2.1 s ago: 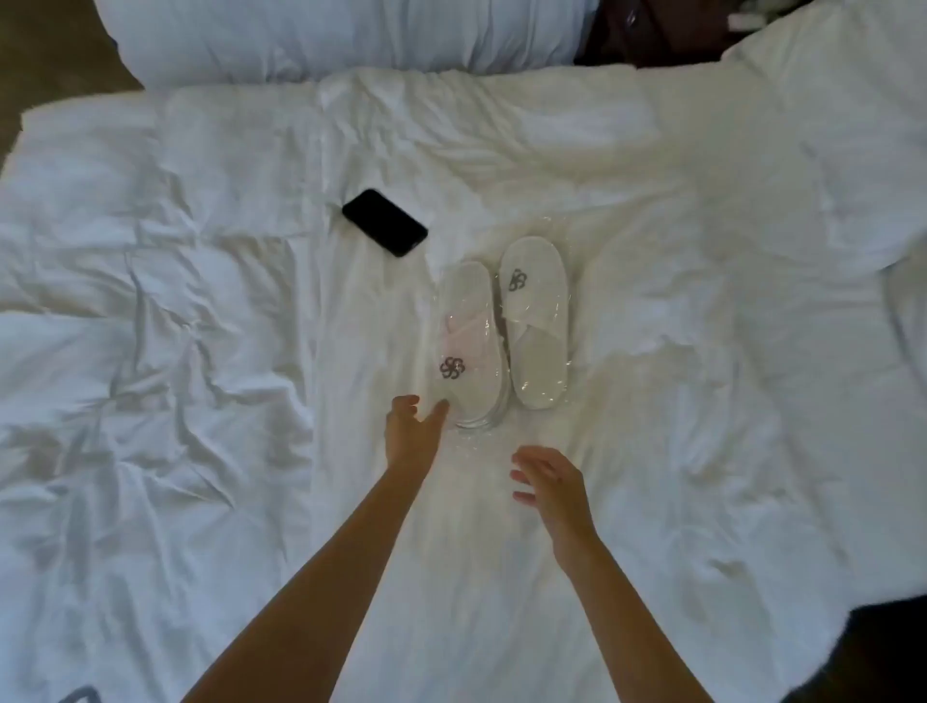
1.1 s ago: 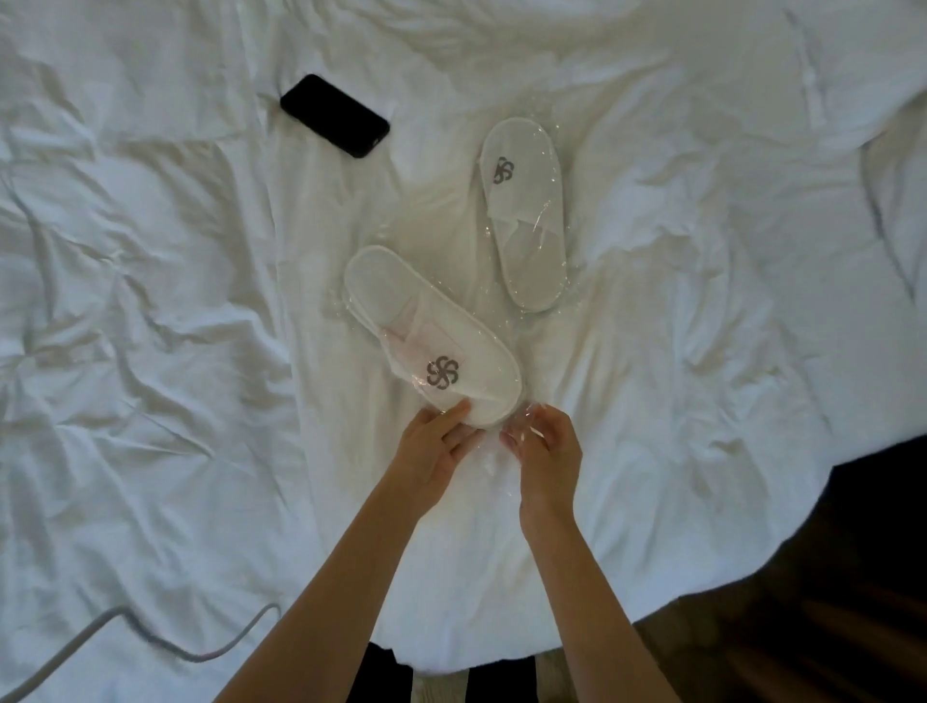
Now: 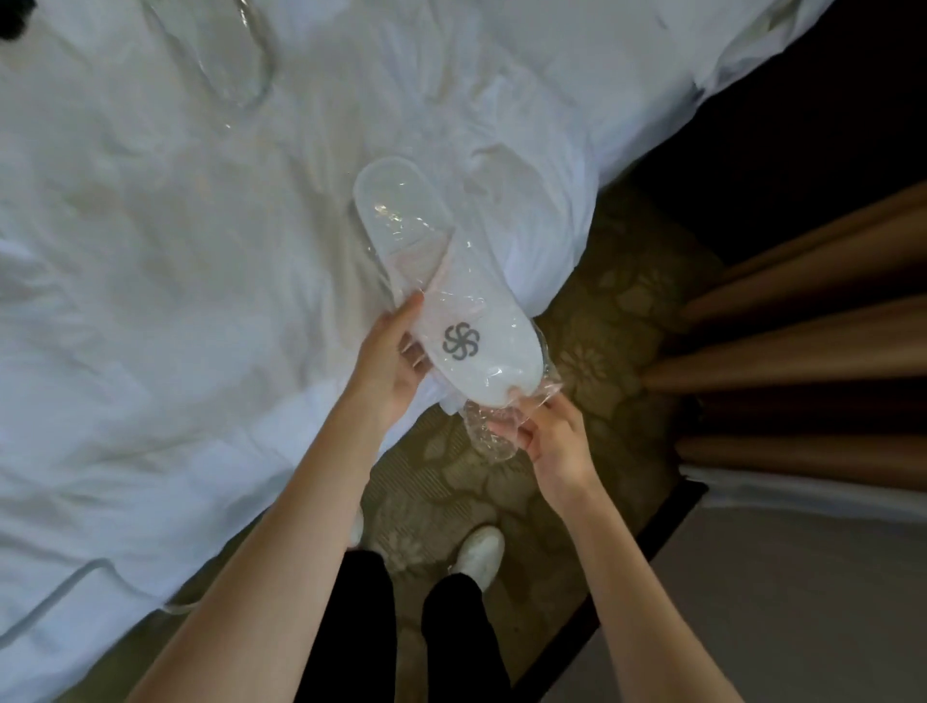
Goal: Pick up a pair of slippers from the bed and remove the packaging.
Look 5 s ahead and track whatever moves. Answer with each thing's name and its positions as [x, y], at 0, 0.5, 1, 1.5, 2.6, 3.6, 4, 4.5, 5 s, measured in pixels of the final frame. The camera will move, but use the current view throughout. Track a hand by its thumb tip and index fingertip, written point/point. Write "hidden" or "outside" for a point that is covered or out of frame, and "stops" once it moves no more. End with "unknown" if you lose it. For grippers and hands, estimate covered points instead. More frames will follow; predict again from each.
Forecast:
white slipper with flower logo: [446, 283] [410, 340] [473, 305] [477, 334] [555, 397] [536, 400] [539, 395] [526, 397] [489, 386]
white slipper with flower logo and dot: hidden [313, 334] [383, 293] [387, 315] [513, 426] [572, 378] [569, 373] [552, 373] [512, 358]
clear plastic slipper bag: [452, 297] [264, 214] [103, 237] [108, 248] stops
left hand: [427, 301]/[432, 297] [277, 270]/[282, 262] [96, 254]/[130, 283] [431, 332]/[432, 319] [496, 412]/[492, 406] [522, 393]/[524, 377] [533, 407]/[537, 390] [520, 410]/[526, 394] [479, 398]/[485, 381]
right hand: [511, 396]/[508, 372] [508, 404]/[506, 385] [553, 388]/[553, 375] [558, 420]/[556, 398] [571, 428]/[575, 424] [593, 412]/[599, 405] [594, 402]/[604, 394] [579, 400]/[589, 389] [540, 383]/[547, 375]

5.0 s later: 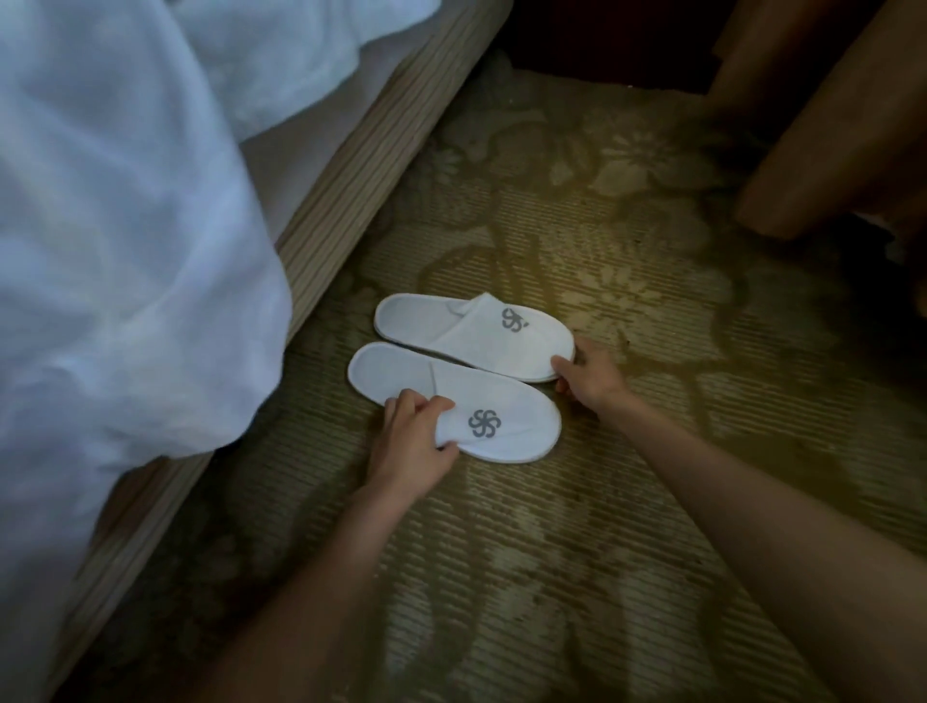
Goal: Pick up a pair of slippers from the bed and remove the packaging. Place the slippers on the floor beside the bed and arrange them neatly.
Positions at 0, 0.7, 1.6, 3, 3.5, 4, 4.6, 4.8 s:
white slipper with flower logo: [455, 403] [441, 399] [433, 397] hidden hidden hidden hidden hidden
white slipper with flower logo and dot: [475, 335] [457, 330] [457, 330] hidden hidden hidden hidden hidden
left hand: [450, 444]/[448, 404] [440, 435]/[433, 401] [437, 403]/[433, 382] unknown
right hand: [554, 357]/[558, 339] [519, 390]/[562, 347] [546, 361]/[561, 343] unknown

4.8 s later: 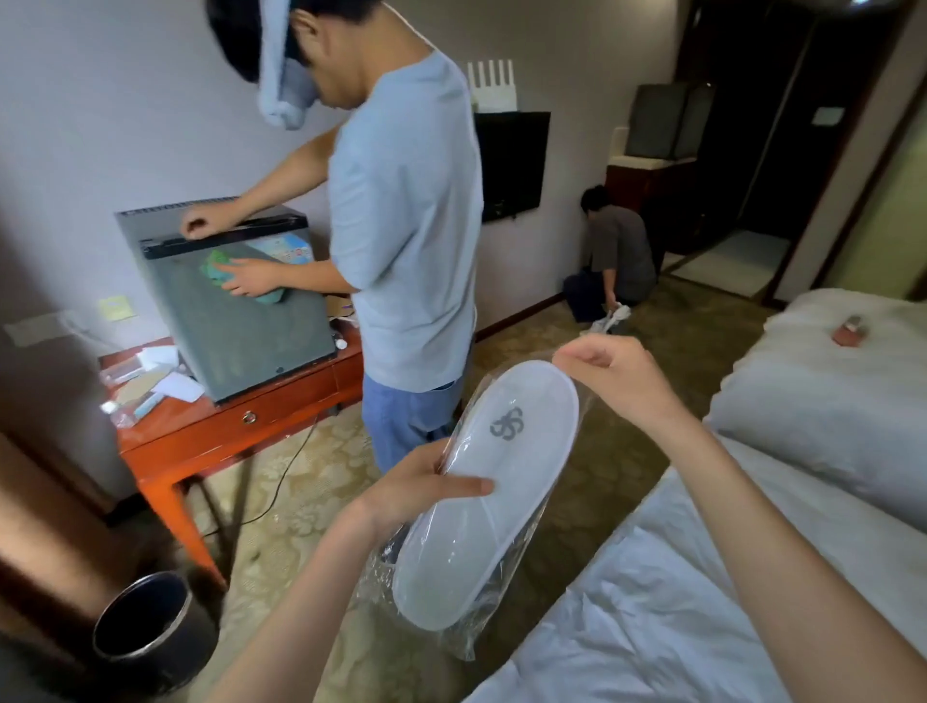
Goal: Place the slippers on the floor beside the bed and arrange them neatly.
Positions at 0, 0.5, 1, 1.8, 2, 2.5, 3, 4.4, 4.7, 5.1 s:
white slipper with flower logo: [487, 493] [539, 386] [665, 357] [839, 315] outside outside outside outside outside outside
clear plastic slipper bag: [478, 506] [531, 392] [597, 372] [726, 303] [771, 303] [915, 310] outside outside outside hidden
left hand: [498, 479]/[501, 457] [542, 381]/[554, 372] [615, 358]/[628, 355] [746, 297]/[749, 303] [789, 298]/[789, 302] outside outside outside outside outside
right hand: [550, 360]/[551, 356] [606, 331]/[613, 337] [751, 321]/[752, 332] [918, 297]/[912, 306] outside outside outside outside outside outside

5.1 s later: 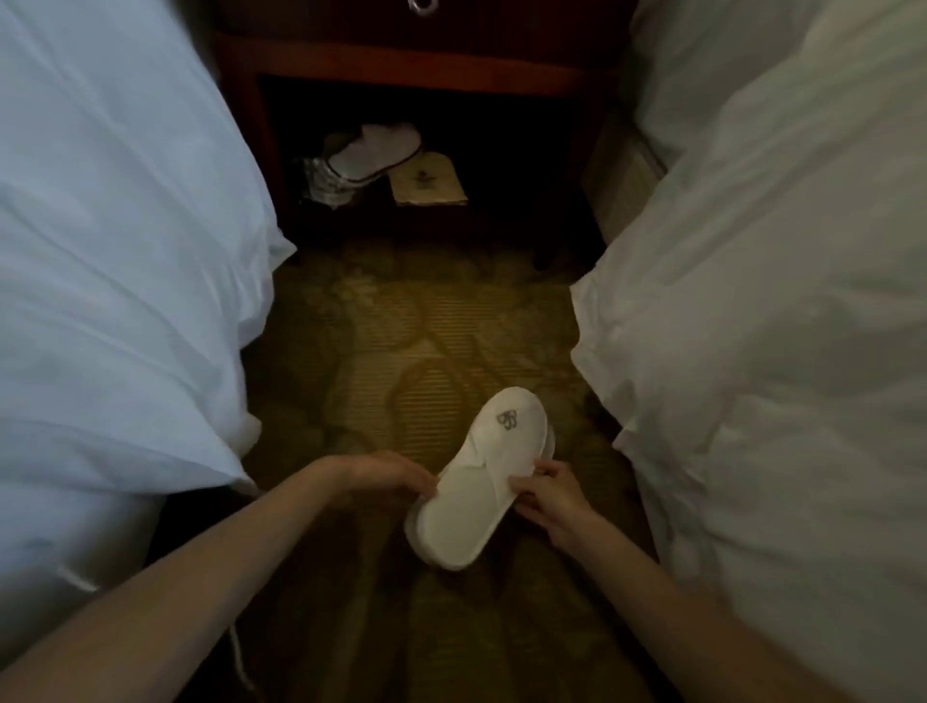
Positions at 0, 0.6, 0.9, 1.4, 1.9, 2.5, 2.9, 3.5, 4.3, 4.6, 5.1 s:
white slipper with flower logo: [482, 477] [578, 527] [541, 496] [537, 481] [506, 448] [508, 439] [507, 417] [531, 410] [539, 399] [535, 394] [527, 386]
white slipper with partly hidden logo: [466, 500] [441, 486] [450, 486] [456, 481] [496, 514] [488, 503] [516, 480] [528, 475] [546, 461] [542, 457] [530, 448]
left hand: [439, 491]/[449, 489] [389, 534]/[389, 507] [444, 552]/[433, 525] [421, 424]/[407, 391] [442, 471]/[422, 429] [444, 442]/[440, 399] [465, 512]/[435, 419] [474, 524]/[468, 422] [492, 491]/[490, 414] [490, 492]/[485, 408] [482, 481]/[472, 406]
right hand: [504, 482]/[524, 463] [612, 516]/[611, 498] [562, 457]/[560, 438] [560, 587]/[601, 543] [583, 510]/[589, 482] [540, 551]/[568, 488] [576, 485]/[581, 437] [589, 484]/[597, 432] [604, 462]/[617, 458] [591, 451]/[623, 437] [579, 434]/[611, 421]

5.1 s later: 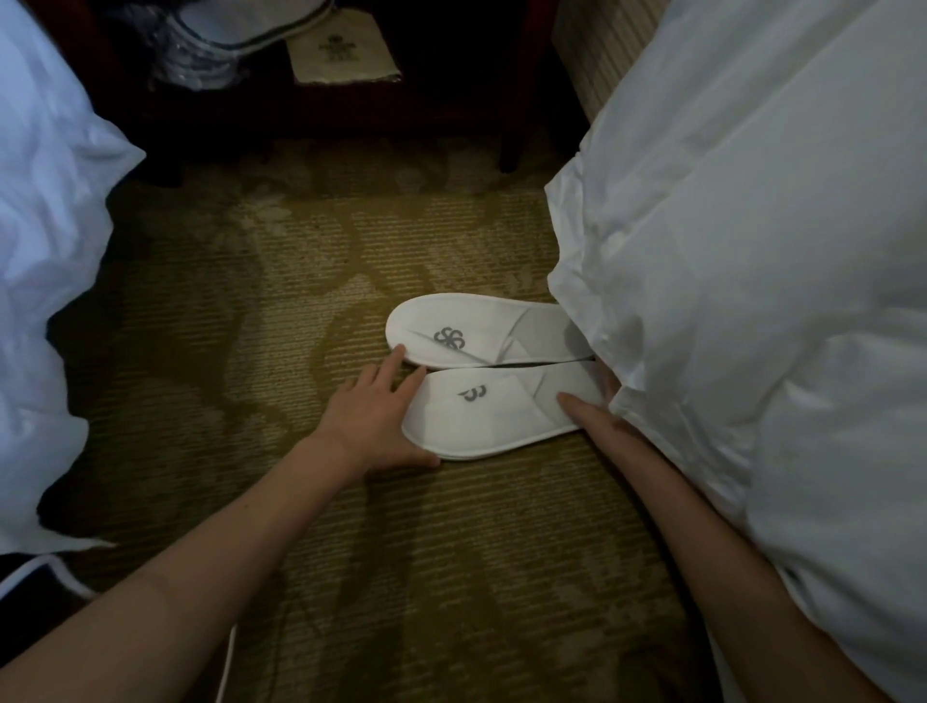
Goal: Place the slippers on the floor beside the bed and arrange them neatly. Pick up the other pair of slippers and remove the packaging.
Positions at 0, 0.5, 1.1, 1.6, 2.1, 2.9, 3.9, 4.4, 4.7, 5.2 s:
white slipper with partly hidden logo: [501, 410] [503, 410] [502, 409] [507, 408] [500, 411] [525, 410] [550, 454] stops
left hand: [439, 460]/[423, 361] [441, 458]/[425, 365] [445, 456]/[424, 361] [454, 462]/[436, 364] [437, 480]/[414, 373] [498, 440]/[483, 368] unknown
right hand: [563, 386]/[604, 364] [563, 395]/[607, 366] [564, 396]/[605, 362] [563, 406]/[615, 375] [555, 439]/[587, 387] [573, 412]/[615, 378] unknown

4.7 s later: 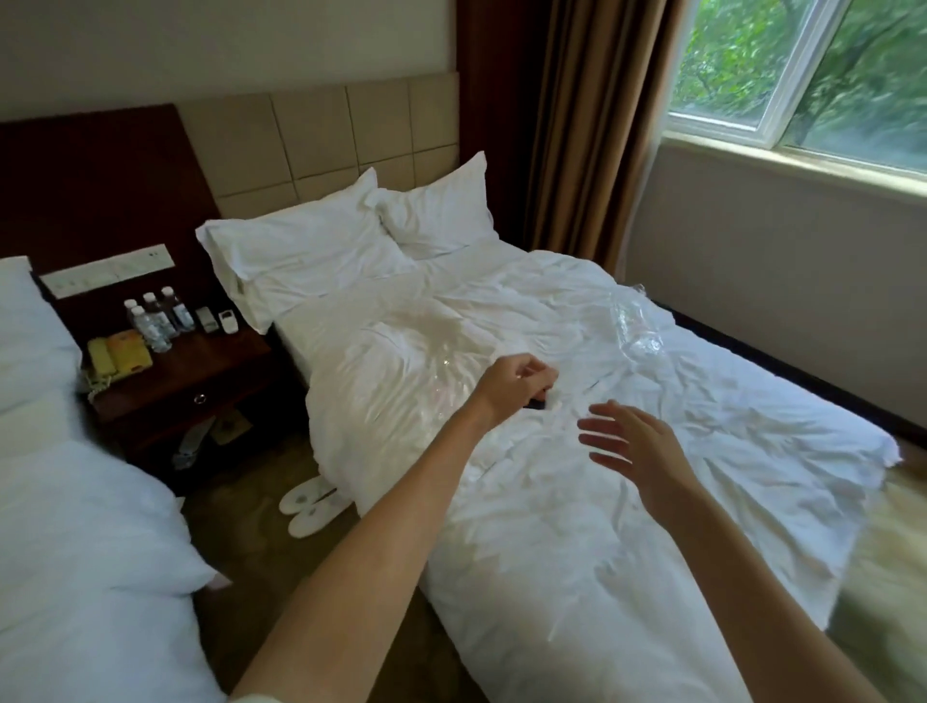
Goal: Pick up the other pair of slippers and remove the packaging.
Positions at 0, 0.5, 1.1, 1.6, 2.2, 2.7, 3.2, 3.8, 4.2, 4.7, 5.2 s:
left hand: [552, 376]/[548, 382] [659, 363]/[656, 372] [737, 390]/[750, 400] [785, 358]/[797, 362] [838, 284]/[847, 287] [874, 231]/[879, 232] [822, 197]/[822, 199] [732, 215]/[736, 215] [652, 235]/[654, 236] [606, 326]/[604, 327] [571, 356]/[566, 364]
right hand: [606, 403]/[587, 411] [739, 388]/[719, 388] outside/[921, 394] outside outside [910, 228]/[903, 231] [857, 199]/[852, 202] [748, 201]/[745, 204] [670, 233]/[669, 234] [612, 312]/[611, 313] [592, 341]/[592, 340]

